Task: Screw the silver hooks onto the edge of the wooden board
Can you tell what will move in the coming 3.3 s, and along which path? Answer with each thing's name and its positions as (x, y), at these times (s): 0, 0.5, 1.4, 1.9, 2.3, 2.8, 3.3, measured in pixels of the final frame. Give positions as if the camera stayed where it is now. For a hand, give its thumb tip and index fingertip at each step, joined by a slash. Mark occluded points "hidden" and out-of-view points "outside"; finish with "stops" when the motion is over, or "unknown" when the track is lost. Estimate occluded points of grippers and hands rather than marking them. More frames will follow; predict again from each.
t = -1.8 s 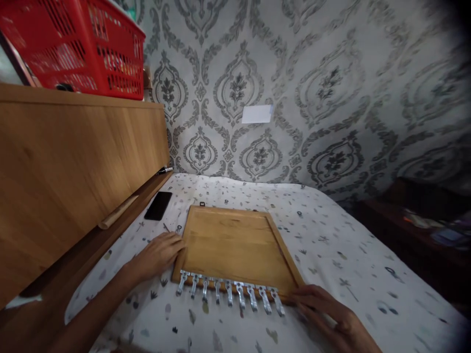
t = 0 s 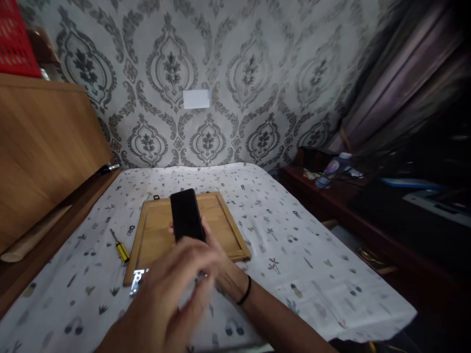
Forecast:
black smartphone: (188, 219) (190, 223) (195, 232) (196, 231) stops

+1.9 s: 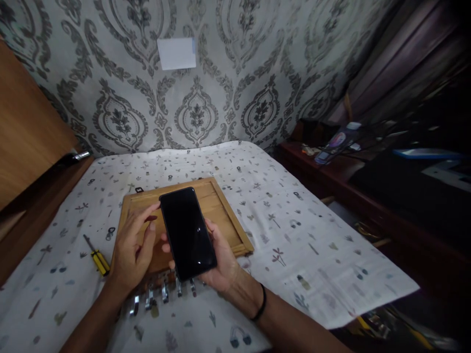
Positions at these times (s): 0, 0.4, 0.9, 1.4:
left hand: (153, 224)/(160, 205) (147, 222)/(157, 208) (147, 225)/(158, 215) (152, 228)/(159, 209)

